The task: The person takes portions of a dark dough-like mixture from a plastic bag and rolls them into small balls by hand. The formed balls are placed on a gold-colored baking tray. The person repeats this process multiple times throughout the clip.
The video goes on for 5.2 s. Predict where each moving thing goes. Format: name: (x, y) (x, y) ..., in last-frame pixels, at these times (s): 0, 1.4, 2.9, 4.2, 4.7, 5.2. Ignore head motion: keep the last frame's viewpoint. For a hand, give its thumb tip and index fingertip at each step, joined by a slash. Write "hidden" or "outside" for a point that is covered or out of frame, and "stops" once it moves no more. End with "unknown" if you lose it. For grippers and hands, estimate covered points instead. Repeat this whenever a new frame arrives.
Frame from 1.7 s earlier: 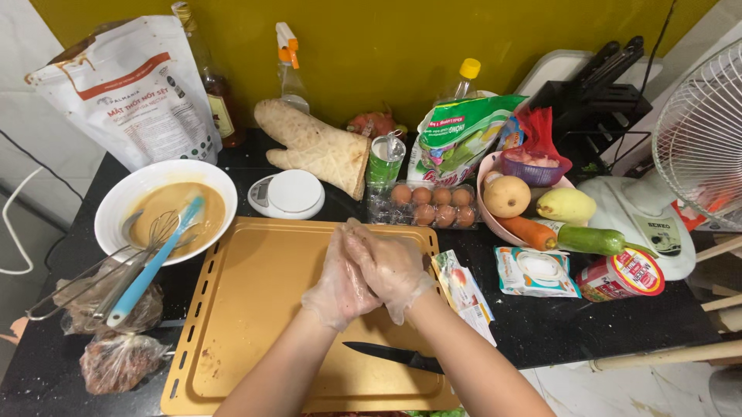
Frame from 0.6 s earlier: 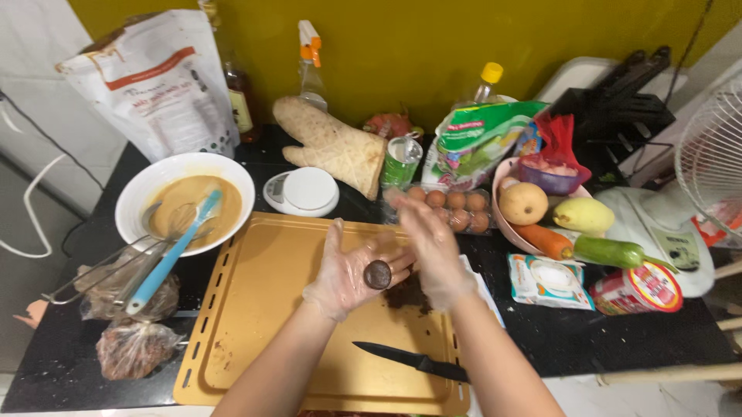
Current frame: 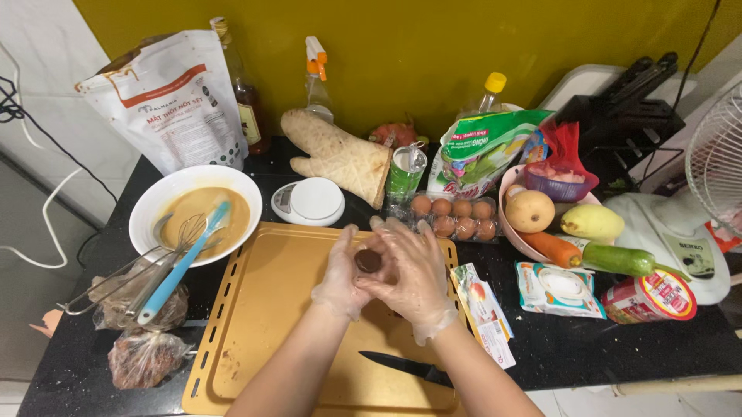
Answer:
dark brown dough ball: (368, 261) (291, 257) stops
left hand: (346, 227)/(378, 238) (234, 241)/(263, 240) (335, 252)/(336, 242) (404, 251)/(427, 268) (404, 254)/(421, 268) (409, 263)/(412, 272)
right hand: (362, 284)/(380, 226) (278, 263)/(284, 220) (391, 280)/(401, 237) (415, 274)/(400, 279) (428, 258)/(418, 268) (440, 266)/(426, 275)

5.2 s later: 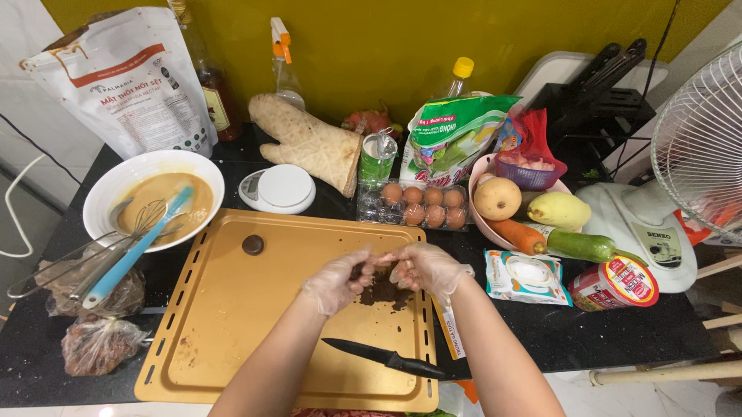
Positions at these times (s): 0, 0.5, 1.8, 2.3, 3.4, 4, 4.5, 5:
dark brown dough ball: (353, 265) (340, 262) (374, 270) (374, 279) hidden (404, 267) stops
left hand: (367, 250)/(369, 259) (329, 229)/(347, 253) (367, 260)/(376, 258) (369, 263)/(382, 263) (323, 229)/(357, 271) (323, 234)/(350, 259) (319, 239)/(350, 262) (316, 243)/(348, 264)
right hand: (397, 252)/(384, 261) (366, 302)/(362, 281) (392, 264)/(384, 255) (385, 266)/(384, 250) (396, 234)/(389, 260) (402, 245)/(385, 253) (405, 232)/(410, 264) (408, 238)/(390, 245)

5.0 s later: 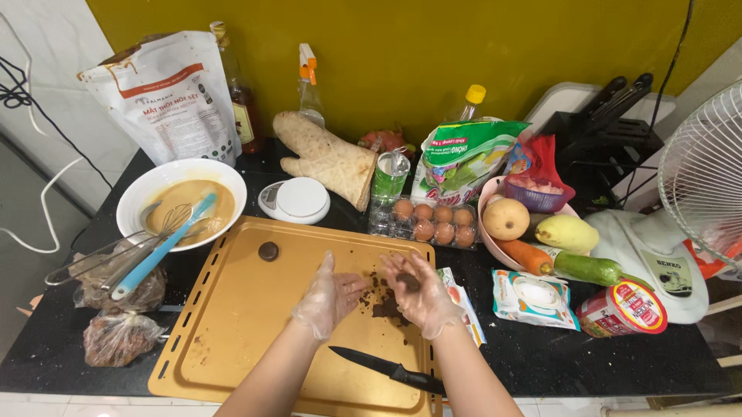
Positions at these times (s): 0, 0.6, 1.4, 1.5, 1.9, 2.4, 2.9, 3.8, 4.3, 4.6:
dark brown dough ball: (408, 281) (403, 285) hidden hidden hidden hidden hidden (377, 280) hidden hidden
left hand: (328, 254)/(357, 278) (332, 254)/(361, 277) (354, 248)/(385, 253) (357, 245)/(380, 261) (336, 236)/(384, 238) (348, 232)/(398, 250) (340, 234)/(398, 255) (347, 231)/(402, 250) (361, 237)/(411, 252) (354, 228)/(419, 261)
right hand: (416, 255)/(398, 260) (401, 257)/(384, 256) (386, 262)/(376, 252) (410, 255)/(385, 249) (370, 258)/(366, 227) (384, 257)/(389, 227) (387, 261)/(375, 243) (376, 271)/(376, 254) (366, 272)/(361, 251) (391, 254)/(386, 226)

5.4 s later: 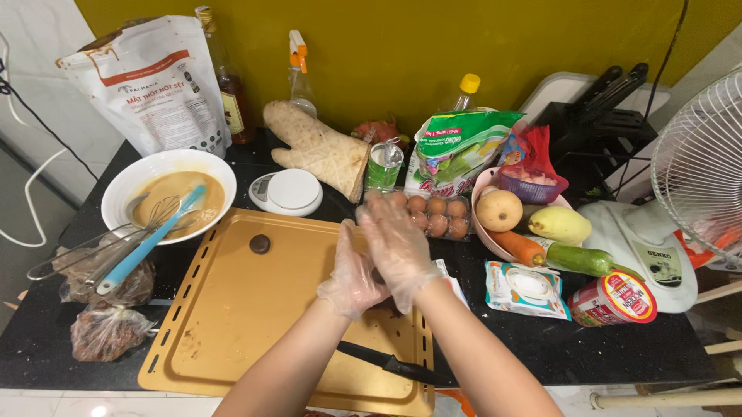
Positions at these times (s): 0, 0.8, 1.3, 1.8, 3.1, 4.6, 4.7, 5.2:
dark brown dough ball: hidden (374, 281) (366, 276) (377, 257) (373, 273) (294, 259) (303, 243) (288, 238)
left hand: (344, 222)/(399, 232) (342, 224)/(399, 242) (330, 222)/(395, 235) (321, 210)/(385, 207) (351, 235)/(393, 246) (252, 221)/(310, 244) (227, 223)/(283, 249) (184, 230)/(246, 248)
right hand: (368, 216)/(374, 193) (372, 218)/(362, 217) (393, 206)/(382, 201) (365, 268)/(380, 226) (391, 226)/(397, 193) (284, 270)/(298, 223) (287, 255)/(306, 219) (278, 250)/(278, 207)

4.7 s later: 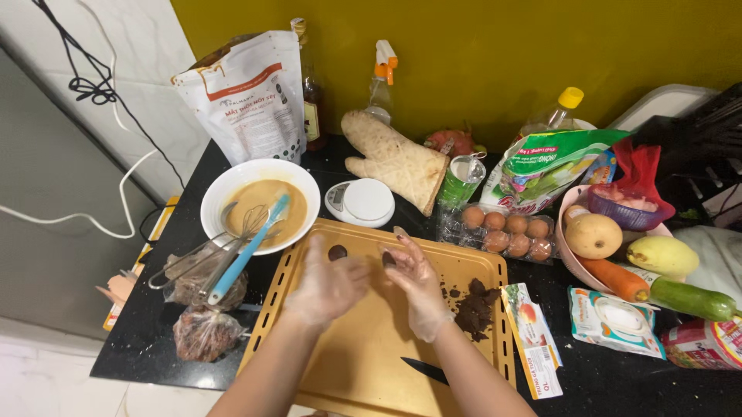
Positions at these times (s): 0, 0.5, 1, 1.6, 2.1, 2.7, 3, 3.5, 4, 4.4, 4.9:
dark brown dough ball: (388, 259) (371, 251) (370, 258) (383, 263) stops
dark brown dough ball: hidden hidden hidden hidden hidden hidden (470, 313) (472, 314) (475, 314) (491, 317) (490, 315)
left hand: (318, 237)/(366, 263) (278, 242)/(332, 261) (285, 240)/(340, 263) (437, 295)/(448, 317) (451, 298)/(453, 302) (467, 301)/(469, 302) (472, 297)/(477, 300) (477, 306)/(486, 306) (472, 300)/(479, 302) (480, 308)/(485, 305) (479, 306)/(487, 306)
right hand: (381, 276)/(396, 236) (364, 265)/(368, 222) (352, 256)/(367, 214) (457, 335)/(469, 304) (467, 321)/(481, 322) (471, 328)/(468, 310) (476, 325)/(470, 312) (482, 321)/(472, 308) (487, 326)/(478, 310) (499, 320)/(490, 307) (497, 312)/(491, 304)

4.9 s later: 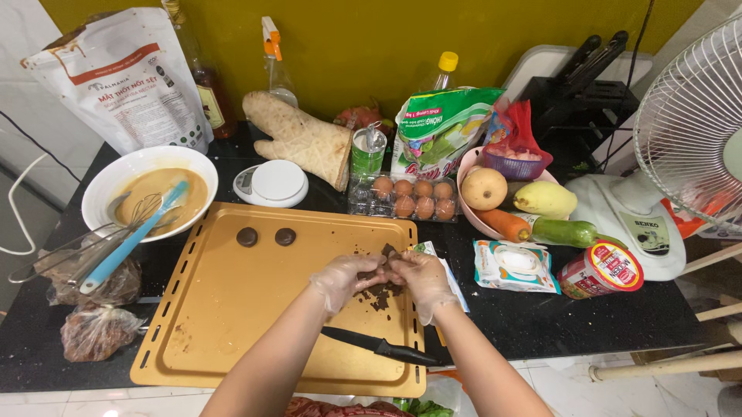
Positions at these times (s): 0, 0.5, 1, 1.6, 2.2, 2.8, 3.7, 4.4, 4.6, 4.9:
left hand: (374, 261)/(383, 261) (385, 242)/(381, 265) (365, 234)/(375, 259) (346, 215)/(372, 267) (336, 221)/(355, 253) (333, 221)/(348, 243) (378, 265)/(379, 253) (370, 253)/(373, 250) (358, 247)/(365, 246) (353, 246)/(361, 246)
right hand: (391, 265)/(388, 259) (395, 265)/(389, 260) (395, 269)/(390, 260) (395, 229)/(387, 247) (399, 240)/(383, 247) (397, 235)/(391, 255) (401, 246)/(387, 252) (390, 246)/(390, 261) (393, 254)/(381, 258) (397, 244)/(390, 258)

